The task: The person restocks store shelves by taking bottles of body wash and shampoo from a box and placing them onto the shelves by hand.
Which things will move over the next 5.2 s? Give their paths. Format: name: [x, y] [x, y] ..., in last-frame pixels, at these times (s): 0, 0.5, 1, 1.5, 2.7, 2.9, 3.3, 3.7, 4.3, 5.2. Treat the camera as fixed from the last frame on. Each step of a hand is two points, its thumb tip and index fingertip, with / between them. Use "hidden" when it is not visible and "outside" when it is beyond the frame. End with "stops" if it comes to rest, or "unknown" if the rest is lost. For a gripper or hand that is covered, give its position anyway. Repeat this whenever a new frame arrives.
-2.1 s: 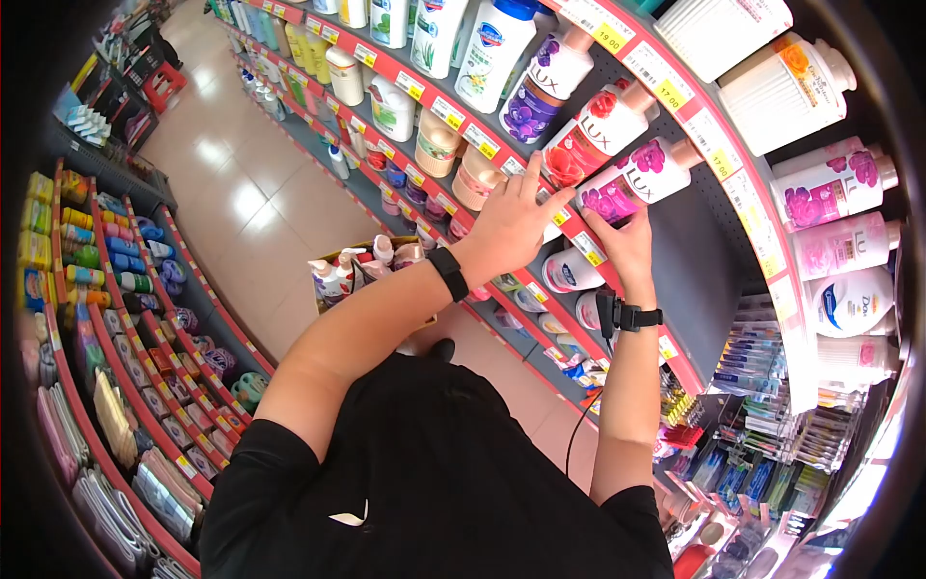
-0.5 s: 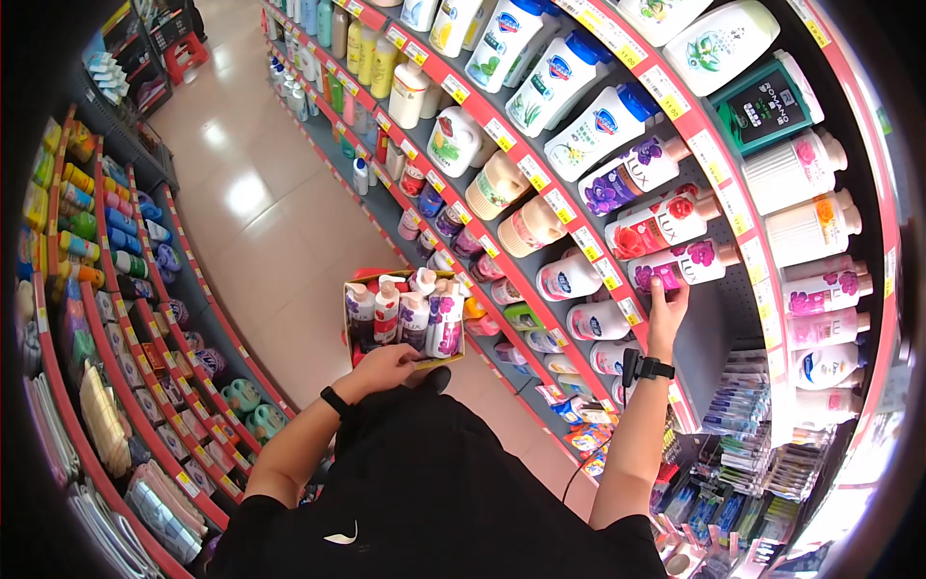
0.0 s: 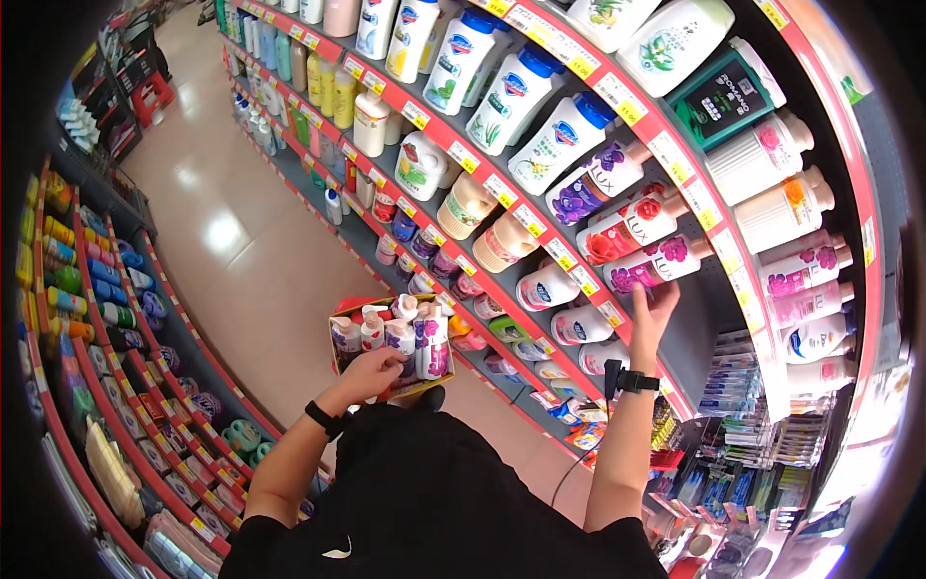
purple-flower Lux body wash bottle: [596, 184] [596, 184] [589, 211] [590, 201] [566, 197] [567, 195] [562, 191] [560, 188] [558, 187] [569, 202]
left hand: [401, 368]/[404, 361] [546, 259]/[547, 237] [657, 174]/[639, 169] [622, 208]/[620, 179] [570, 230]/[565, 189] [569, 228]/[564, 187] [567, 223]/[559, 183] [560, 217]/[555, 179] [559, 215]/[551, 178] [570, 238]/[565, 194]
right hand: [639, 285]/[664, 273] [627, 278]/[641, 266] [623, 283]/[639, 265] stops

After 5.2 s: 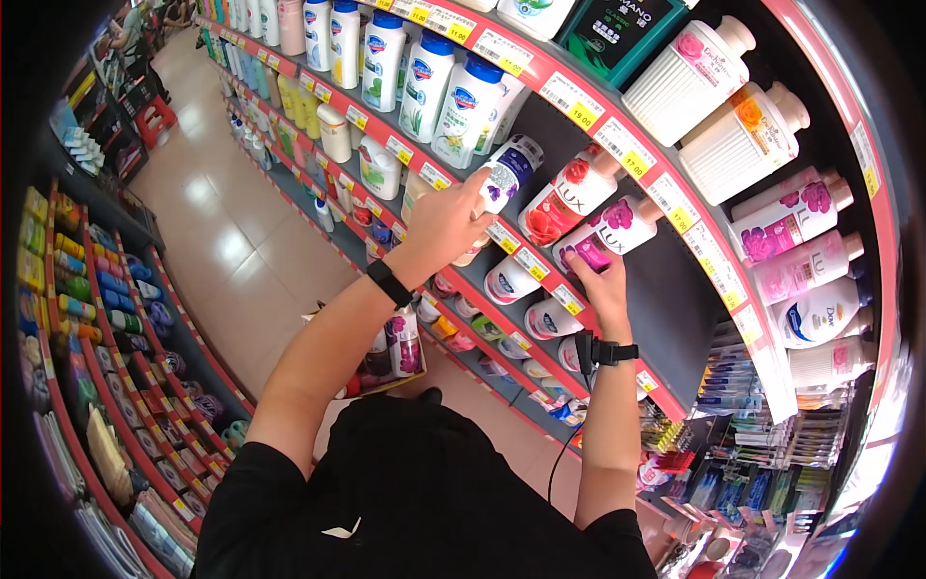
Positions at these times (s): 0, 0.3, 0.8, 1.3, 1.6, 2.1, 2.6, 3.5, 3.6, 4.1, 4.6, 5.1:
purple-flower Lux body wash bottle: [502, 179] [515, 150] [512, 156] [507, 154] [506, 153] [507, 151] [508, 148] stops
red-flower Lux body wash bottle: [569, 195] [569, 195] [569, 195] [569, 195] [569, 195] [569, 195] [569, 195] [570, 195] [571, 194] [571, 188] [556, 175] [556, 174]
pink-flower Lux body wash bottle: [606, 234] [606, 234] [605, 234] [606, 234] [606, 233] [607, 233] [608, 234] [606, 232] [606, 233] [608, 229] [605, 230] [594, 217]
left hand: [495, 215]/[485, 169] [531, 155]/[518, 130] [553, 120]/[546, 118] [549, 113]/[547, 109] [547, 114]/[544, 110] [550, 115]/[531, 113] [550, 115]/[532, 111] [534, 234]/[526, 203] [543, 242]/[530, 198] [555, 237]/[530, 204] [542, 225]/[518, 191] [540, 224]/[518, 194]
right hand: [568, 255]/[582, 242] [569, 254]/[579, 244] [569, 255]/[582, 241] [571, 253]/[584, 240] [569, 254]/[580, 242] [569, 254]/[583, 242] [568, 253]/[578, 242] [568, 257]/[572, 246] [570, 256]/[572, 243] [569, 258]/[574, 241] [571, 255]/[571, 243] [559, 247]/[560, 231]

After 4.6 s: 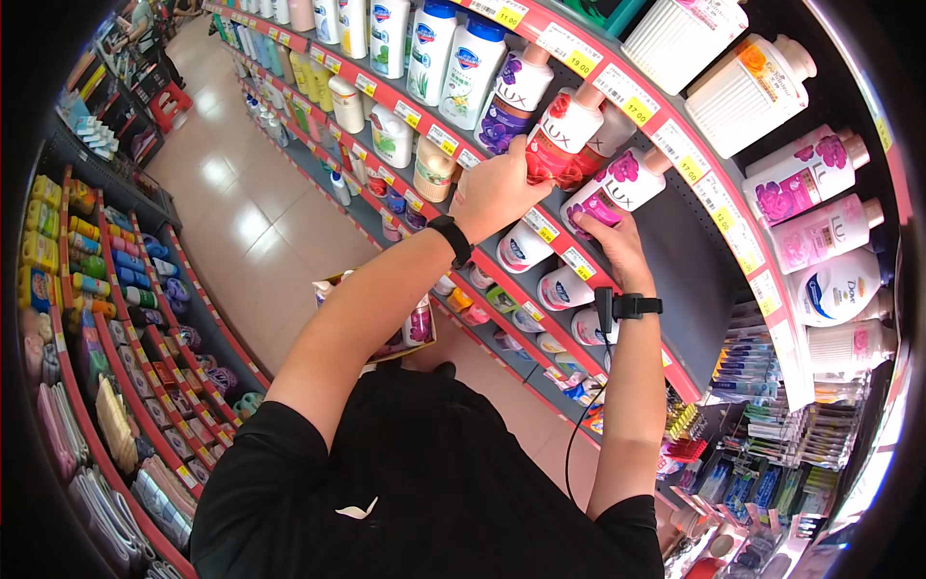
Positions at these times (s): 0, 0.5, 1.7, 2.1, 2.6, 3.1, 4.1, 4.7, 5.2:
pink-flower Lux body wash bottle: [615, 190] [603, 176] [598, 170] [597, 169] [597, 168] [598, 167] [594, 169] stops
left hand: [550, 184]/[525, 150] [547, 181]/[524, 151] [547, 181]/[518, 144] [544, 180]/[518, 145] [546, 181]/[519, 144] [545, 181]/[518, 144] [470, 285]/[467, 270] [356, 357]/[352, 355] [342, 320]/[338, 314]
right hand: [579, 214]/[580, 203] [567, 205]/[569, 191] [558, 201]/[566, 189] [556, 199]/[560, 186] [555, 201]/[562, 186] [554, 201]/[560, 183] [562, 199]/[589, 175] [544, 249]/[535, 274] [403, 364]/[408, 364]

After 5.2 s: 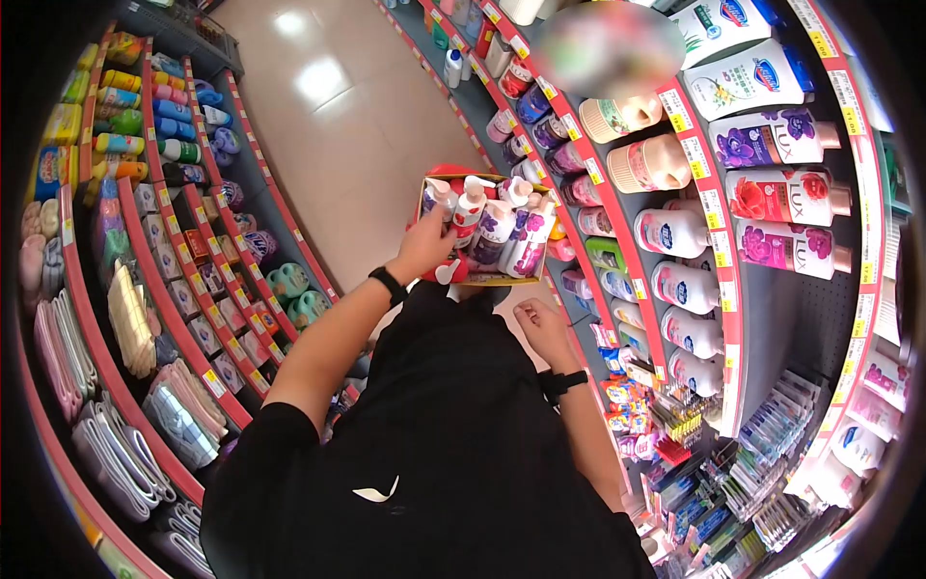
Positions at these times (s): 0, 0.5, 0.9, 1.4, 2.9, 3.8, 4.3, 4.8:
red-flower Lux body wash bottle: [467, 213] [470, 221] [459, 233] [539, 256] [684, 309] [739, 259] [743, 243] [750, 229]
left hand: [458, 237]/[452, 226] [479, 210]/[469, 194] [461, 239]/[451, 217] [544, 246]/[530, 208] [662, 354]/[672, 300] [726, 265]/[773, 239] [736, 267]/[762, 212] [731, 235]/[765, 200]
right hand: [518, 310]/[520, 309] [520, 324]/[523, 319] [531, 326]/[534, 317] [536, 312]/[580, 260] [668, 345]/[641, 303] [726, 275]/[764, 254] [732, 261]/[766, 243] [737, 250]/[771, 235]

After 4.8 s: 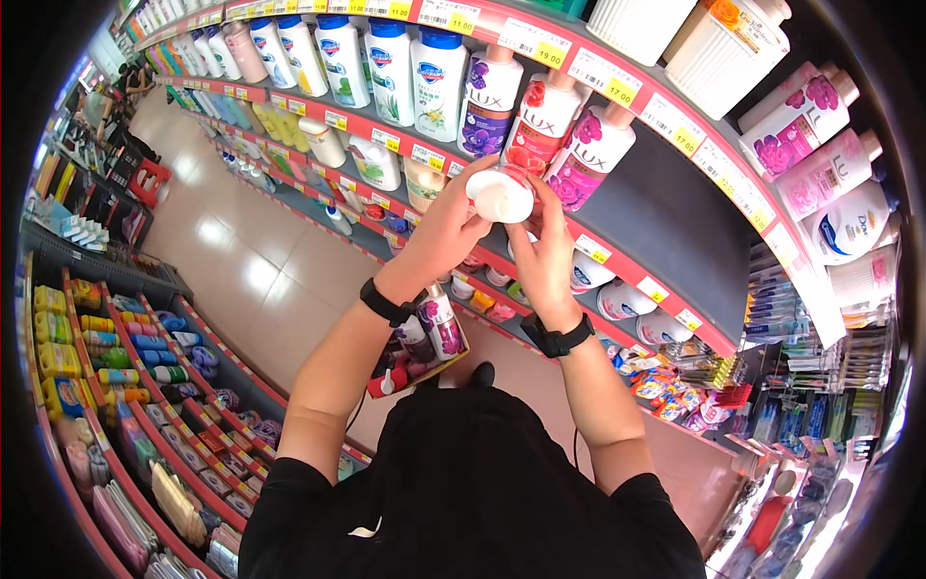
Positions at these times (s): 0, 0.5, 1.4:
red-flower Lux body wash bottle: [501, 194] [522, 145] [538, 127]
left hand: [493, 213]/[494, 161] [511, 185]/[496, 152] [516, 172]/[507, 127]
right hand: [509, 218]/[532, 176] [519, 196]/[547, 159] [528, 192]/[561, 152]

